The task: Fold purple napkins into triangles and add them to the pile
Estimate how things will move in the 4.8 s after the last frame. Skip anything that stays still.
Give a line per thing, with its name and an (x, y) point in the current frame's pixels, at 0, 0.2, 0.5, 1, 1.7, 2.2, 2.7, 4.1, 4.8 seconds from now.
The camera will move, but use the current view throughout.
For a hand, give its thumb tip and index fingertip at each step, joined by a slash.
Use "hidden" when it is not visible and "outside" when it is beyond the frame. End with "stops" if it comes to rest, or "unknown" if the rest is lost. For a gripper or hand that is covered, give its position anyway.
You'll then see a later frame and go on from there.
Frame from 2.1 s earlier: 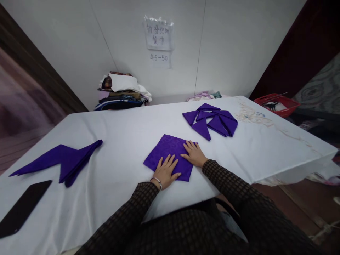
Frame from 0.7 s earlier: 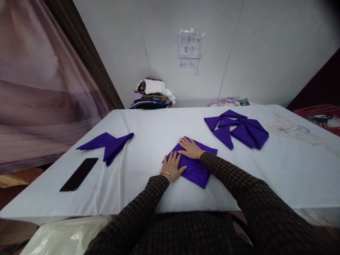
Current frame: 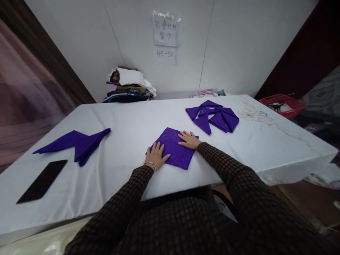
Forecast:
right hand: (179, 142)/(178, 134) (187, 133)/(188, 128) (193, 139)/(193, 136) (196, 152)/(196, 153) (151, 158)/(149, 148) (145, 143)/(145, 135) (146, 132)/(151, 126) (144, 126)/(146, 122) (188, 164)/(188, 151)

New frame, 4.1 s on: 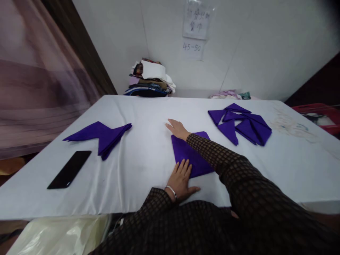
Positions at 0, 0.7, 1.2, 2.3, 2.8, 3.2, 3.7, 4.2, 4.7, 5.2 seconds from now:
purple cloth napkin: (194, 153) (195, 152) (198, 153) (196, 156) (197, 157) (195, 160) (196, 156) (194, 154) (190, 153) (191, 154)
left hand: (200, 190)/(192, 165) (199, 187)/(192, 164) (200, 188)/(193, 165) (170, 169)/(172, 168) (184, 175)/(179, 162) (189, 184)/(179, 162) (190, 183)/(179, 162) (189, 180)/(183, 162) (165, 156)/(166, 149) (169, 165)/(171, 163)
right hand: (166, 126)/(168, 121) (211, 175)/(210, 160) (216, 182)/(213, 166) (217, 191)/(209, 184) (173, 164)/(168, 153) (175, 143)/(173, 134) (173, 152)/(170, 141) (207, 137)/(206, 134) (214, 150)/(213, 147) (186, 186)/(182, 179)

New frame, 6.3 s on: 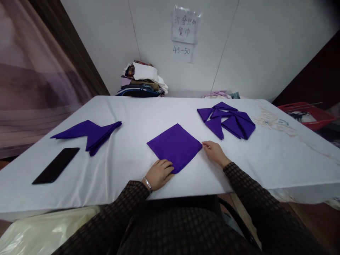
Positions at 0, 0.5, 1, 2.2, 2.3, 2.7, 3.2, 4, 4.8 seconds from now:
purple cloth napkin: (175, 147) (166, 144) (163, 142) (167, 148) (167, 148) (170, 161) (168, 155) (166, 155) (164, 157)
left hand: (173, 174)/(175, 170) (138, 161)/(147, 152) (170, 160)/(172, 160) (167, 159)/(162, 165) (168, 159)/(163, 165) (165, 166)/(166, 167) (153, 152)/(154, 149) (143, 168)/(143, 159) (142, 172)/(145, 164)
right hand: (204, 146)/(200, 144) (199, 155)/(193, 151) (190, 156)/(179, 153) (172, 156)/(179, 159) (172, 155)/(179, 158) (174, 180)/(180, 182) (167, 142)/(171, 144) (168, 142)/(169, 143) (167, 144)/(168, 143)

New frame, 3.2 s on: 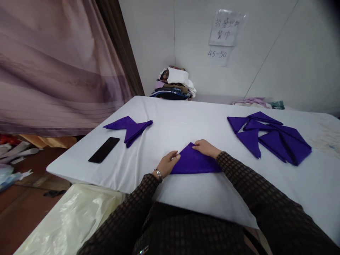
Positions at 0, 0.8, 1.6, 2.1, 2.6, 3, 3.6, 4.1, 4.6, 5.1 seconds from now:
left hand: (179, 155)/(179, 152) (168, 168)/(168, 160) (167, 172)/(170, 165) (165, 177)/(161, 173) (162, 177)/(163, 176) (162, 177)/(163, 179) (161, 176)/(163, 179) (166, 173)/(167, 171) (195, 163)/(189, 149) (194, 162)/(189, 149)
right hand: (193, 147)/(197, 151) (193, 147)/(193, 148) (192, 149)/(192, 148) (192, 147)/(191, 149) (192, 147)/(191, 149) (191, 147)/(191, 147) (190, 148)/(191, 145) (190, 148)/(191, 144) (192, 147)/(191, 144) (199, 174)/(200, 158)

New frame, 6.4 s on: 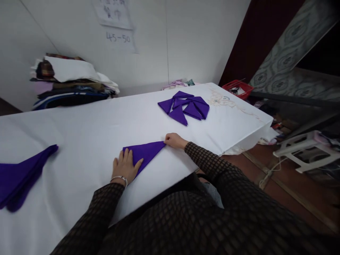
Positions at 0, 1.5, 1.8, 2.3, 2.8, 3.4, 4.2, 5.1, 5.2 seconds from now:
purple cloth napkin: (141, 154) (135, 166) (136, 166) (139, 161) (139, 161) (137, 161) (139, 157) stops
left hand: (141, 159)/(130, 151) (121, 175)/(116, 165) (96, 201)/(99, 197) (128, 201)/(124, 197) (125, 200)/(126, 199) (121, 203)/(125, 202) (137, 174)/(139, 164) (146, 161)/(136, 150) (146, 161)/(136, 151)
right hand: (165, 142)/(166, 143) (124, 170)/(123, 157) (124, 171)/(124, 157) (133, 165)/(127, 153) (133, 166)/(127, 154) (132, 168)/(126, 155) (133, 166)/(125, 155) (138, 154)/(124, 145) (134, 155)/(124, 144)

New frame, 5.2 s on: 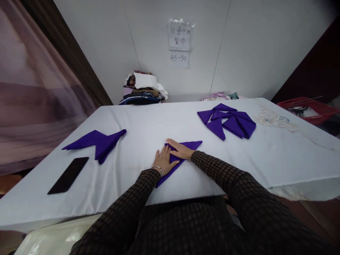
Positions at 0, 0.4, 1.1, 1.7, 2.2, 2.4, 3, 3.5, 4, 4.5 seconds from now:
right hand: (171, 152)/(165, 141) (182, 148)/(181, 138) (176, 155)/(175, 144) (176, 158)/(174, 147) (179, 161)/(177, 148) (173, 163)/(171, 150) (171, 161)/(169, 150) (171, 162)/(169, 150) (173, 182)/(167, 170) (189, 190)/(178, 183)

